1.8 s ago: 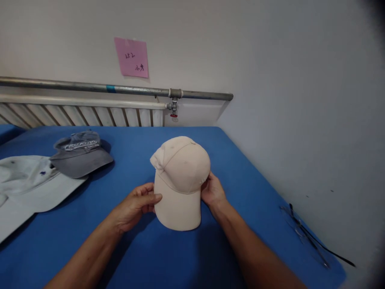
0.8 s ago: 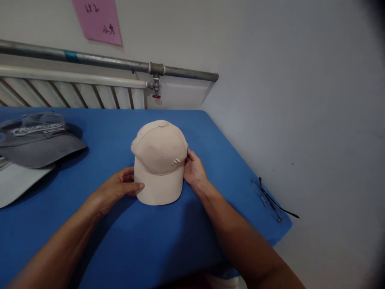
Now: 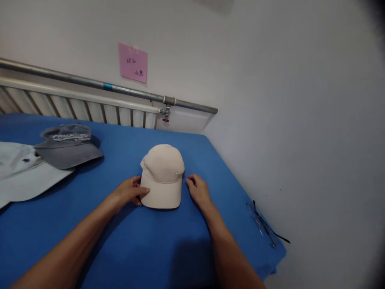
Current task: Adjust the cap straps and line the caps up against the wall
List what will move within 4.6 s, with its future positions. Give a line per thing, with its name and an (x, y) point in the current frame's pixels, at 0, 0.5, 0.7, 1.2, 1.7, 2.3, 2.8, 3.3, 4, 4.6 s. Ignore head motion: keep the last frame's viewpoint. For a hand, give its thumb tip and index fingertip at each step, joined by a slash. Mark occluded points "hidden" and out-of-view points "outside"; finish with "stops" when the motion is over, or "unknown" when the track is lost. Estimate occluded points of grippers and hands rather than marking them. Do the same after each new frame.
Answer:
beige baseball cap: (162, 176) (159, 177) (156, 178) (153, 178) (153, 180) (152, 180) (152, 178) (156, 173) (160, 167) (165, 178)
left hand: (151, 190)/(146, 175) (145, 192)/(147, 183) (138, 193)/(145, 182) (135, 191)/(140, 179) (136, 188)/(139, 181) (132, 195)/(136, 178) (133, 193)/(137, 180) unknown
right hand: (186, 179)/(187, 180) (214, 232)/(214, 223) (221, 235)/(221, 228) (220, 235)/(222, 229) (221, 234)/(222, 229) (221, 236)/(221, 230) (223, 235)/(220, 230) (216, 223)/(212, 222) (180, 164)/(178, 166) (186, 164)/(183, 163)

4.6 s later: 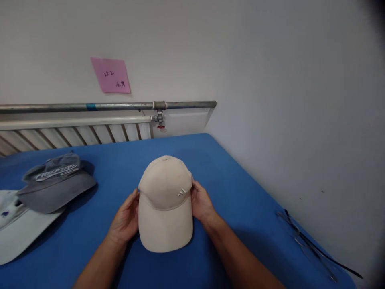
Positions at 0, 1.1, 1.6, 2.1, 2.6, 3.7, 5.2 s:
beige baseball cap: (165, 201) (159, 207) (159, 207) (160, 210) (160, 213) (159, 212) (170, 190)
left hand: (142, 191)/(146, 189) (133, 197)/(139, 190) (137, 194)/(142, 190) (136, 193)/(141, 188) (132, 194)/(139, 188) (129, 192)/(132, 186) (149, 208)/(151, 194)
right hand: (188, 178)/(184, 177) (187, 180)/(184, 179) (182, 189)/(178, 177) (187, 178)/(182, 178) (187, 178)/(180, 182) (188, 179)/(184, 177) (195, 175)/(194, 175)

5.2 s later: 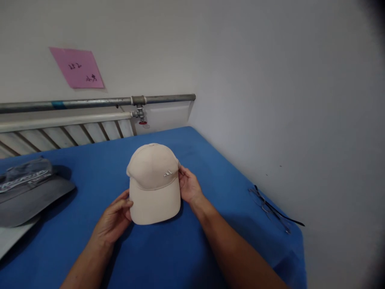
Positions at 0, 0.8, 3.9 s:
beige baseball cap: (154, 182) (137, 174) (193, 135)
left hand: (134, 202)/(136, 189) (126, 197)/(125, 185) (143, 193)/(142, 187)
right hand: (179, 165)/(177, 165) (166, 184)/(160, 175) (207, 152)/(206, 152)

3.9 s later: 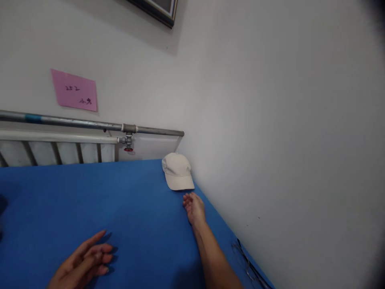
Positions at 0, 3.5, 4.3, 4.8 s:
gray baseball cap: hidden (102, 266) (91, 271) (98, 269)
left hand: (102, 247)/(104, 234) outside (74, 265)/(76, 264) (80, 274)/(88, 268)

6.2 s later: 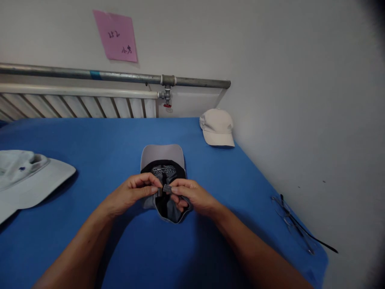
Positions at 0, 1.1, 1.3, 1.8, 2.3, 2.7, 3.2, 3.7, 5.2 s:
left hand: (159, 188)/(160, 187) (164, 191)/(166, 192) (165, 192)/(166, 192) (167, 191)/(167, 186) (162, 192)/(161, 186) (167, 192)/(165, 191) (171, 195)/(165, 193) (164, 188)/(159, 190) (157, 200)/(151, 206)
right hand: (170, 190)/(169, 193) (168, 195)/(170, 200) (166, 196)/(168, 201) (176, 197)/(172, 190) (170, 196)/(172, 192) (169, 197)/(170, 193) (165, 202)/(164, 197) (165, 200)/(165, 193) (160, 207)/(159, 205)

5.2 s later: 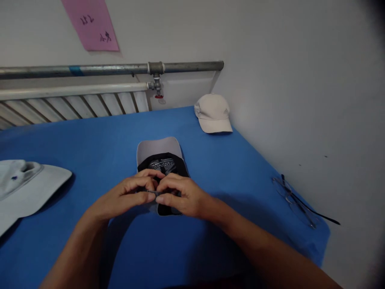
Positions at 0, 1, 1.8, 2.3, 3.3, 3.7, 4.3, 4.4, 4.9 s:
left hand: (155, 195)/(149, 201) (157, 200)/(159, 198) (163, 202)/(164, 200) (165, 203)/(165, 201) (163, 191)/(162, 192) (161, 190)/(158, 187) (162, 188)/(159, 192) (159, 188)/(157, 192) (154, 189)/(152, 190)
right hand: (157, 201)/(156, 199) (168, 190)/(170, 193) (167, 204)/(172, 206) (165, 206)/(172, 207) (165, 199)/(159, 190) (164, 194)/(161, 188) (163, 194)/(160, 191) stops

